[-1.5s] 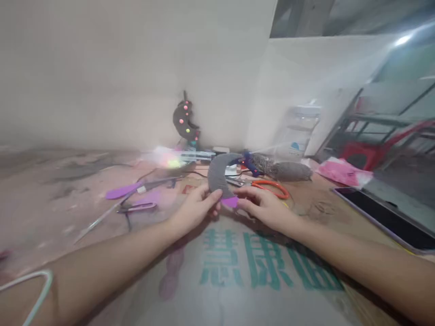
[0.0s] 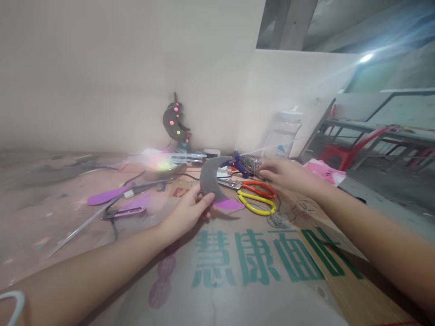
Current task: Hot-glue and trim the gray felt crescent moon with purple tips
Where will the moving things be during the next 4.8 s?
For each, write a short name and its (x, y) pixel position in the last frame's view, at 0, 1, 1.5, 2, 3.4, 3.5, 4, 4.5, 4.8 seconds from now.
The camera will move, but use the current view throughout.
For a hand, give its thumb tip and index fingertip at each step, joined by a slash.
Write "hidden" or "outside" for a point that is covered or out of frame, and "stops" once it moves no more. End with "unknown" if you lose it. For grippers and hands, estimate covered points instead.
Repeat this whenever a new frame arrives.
gray yarn-wrapped crescent moon with purple tip: (208, 179) (211, 180) (200, 173) (195, 170) stops
blue hot glue gun: (239, 163) (238, 154) (262, 162) (247, 192) (268, 173) (262, 175) (252, 188) stops
left hand: (219, 195)/(213, 196) (220, 197)/(216, 198) (211, 188)/(207, 190) (208, 185)/(205, 185) (202, 186)/(202, 183) stops
right hand: (262, 172)/(259, 173) (235, 163)/(235, 165) (250, 168)/(249, 177) (244, 207)/(246, 210) (252, 181)/(250, 181) (247, 184)/(248, 188) (247, 193)/(250, 202) (247, 194)/(248, 205) (247, 196)/(251, 202)

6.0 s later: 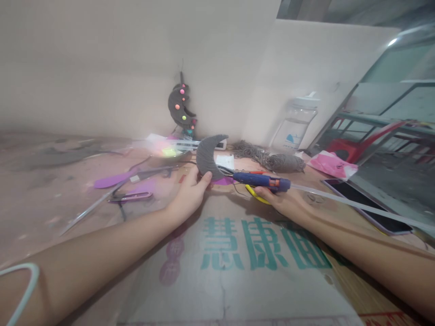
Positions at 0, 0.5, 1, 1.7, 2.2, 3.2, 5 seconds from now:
gray yarn-wrapped crescent moon with purple tip: (205, 157) (206, 158) (206, 158) (208, 158) (211, 160) (218, 165) (208, 174)
blue hot glue gun: (262, 181) (265, 164) (243, 146) (237, 149) (242, 150) stops
left hand: (211, 173)/(213, 170) (212, 173)/(213, 173) (213, 174)/(215, 173) (216, 173)/(217, 173) (220, 175)/(221, 171) (225, 181)/(225, 181) (214, 175)/(209, 192)
right hand: (253, 185)/(255, 187) (259, 169)/(265, 189) (240, 152)/(241, 154) (240, 154)/(242, 154) (240, 178)/(234, 174) (243, 181)/(243, 184) (233, 219)/(235, 211)

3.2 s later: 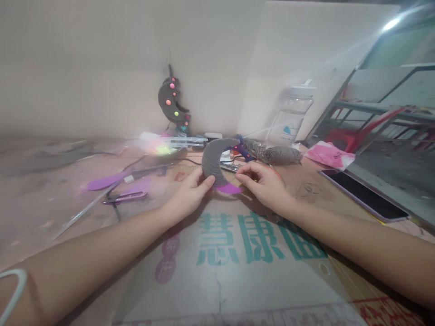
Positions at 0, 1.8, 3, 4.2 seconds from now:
gray yarn-wrapped crescent moon with purple tip: (211, 161) (203, 170) (206, 166) (204, 163)
blue hot glue gun: (238, 147) (238, 147) (233, 145) (261, 175)
left hand: (219, 176)/(220, 177) (208, 171)/(204, 189) (214, 171)/(207, 185) (209, 168)/(205, 181)
right hand: (238, 175)/(238, 179) (228, 214)/(230, 206) (233, 154)/(235, 151) (252, 183)/(251, 185)

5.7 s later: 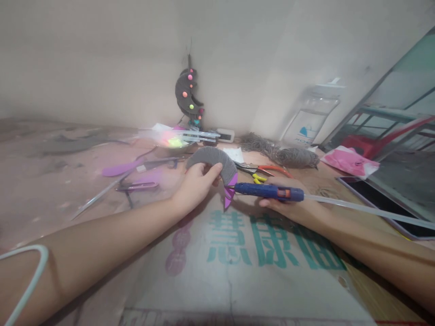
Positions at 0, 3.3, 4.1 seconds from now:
blue hot glue gun: (268, 192) (275, 174) (251, 138)
right hand: (255, 200)/(265, 200) (263, 177)/(269, 186) (249, 146)/(250, 149)

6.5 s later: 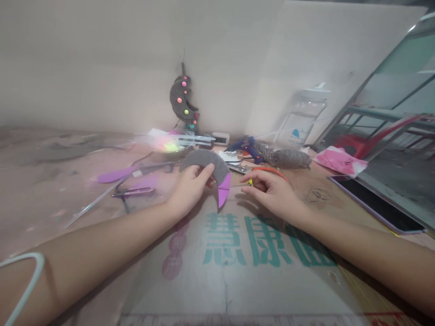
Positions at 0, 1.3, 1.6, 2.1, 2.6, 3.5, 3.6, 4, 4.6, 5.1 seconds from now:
gray yarn-wrapped crescent moon with purple tip: (211, 160) (213, 162) (217, 164) (221, 168) (224, 170) (233, 168) stops
left hand: (214, 165)/(211, 180) (216, 166)/(213, 182) (222, 170)/(217, 186) (226, 175)/(219, 192) (227, 177)/(219, 194) (240, 202)/(239, 192) (239, 201)/(240, 193) (237, 199)/(234, 191) (232, 197)/(231, 190) (232, 197)/(230, 191)
right hand: (243, 188)/(242, 184) (242, 190)/(242, 191) (242, 187)/(243, 192) (244, 184)/(244, 190) (244, 184)/(244, 189) (243, 181)/(249, 192) (244, 182)/(249, 192) (241, 188)/(243, 193) stops

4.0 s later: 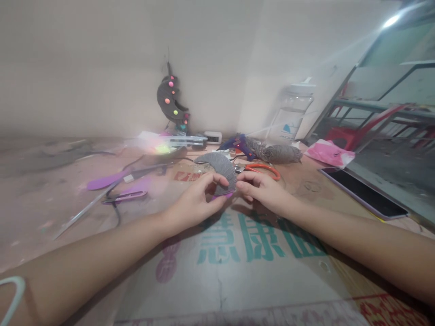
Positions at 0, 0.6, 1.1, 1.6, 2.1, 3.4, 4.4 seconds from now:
left hand: (229, 197)/(226, 189) (224, 196)/(223, 189) (225, 196)/(222, 190) (225, 194)/(220, 190) (226, 201)/(222, 193) (225, 190)/(223, 185) (222, 188)/(223, 179)

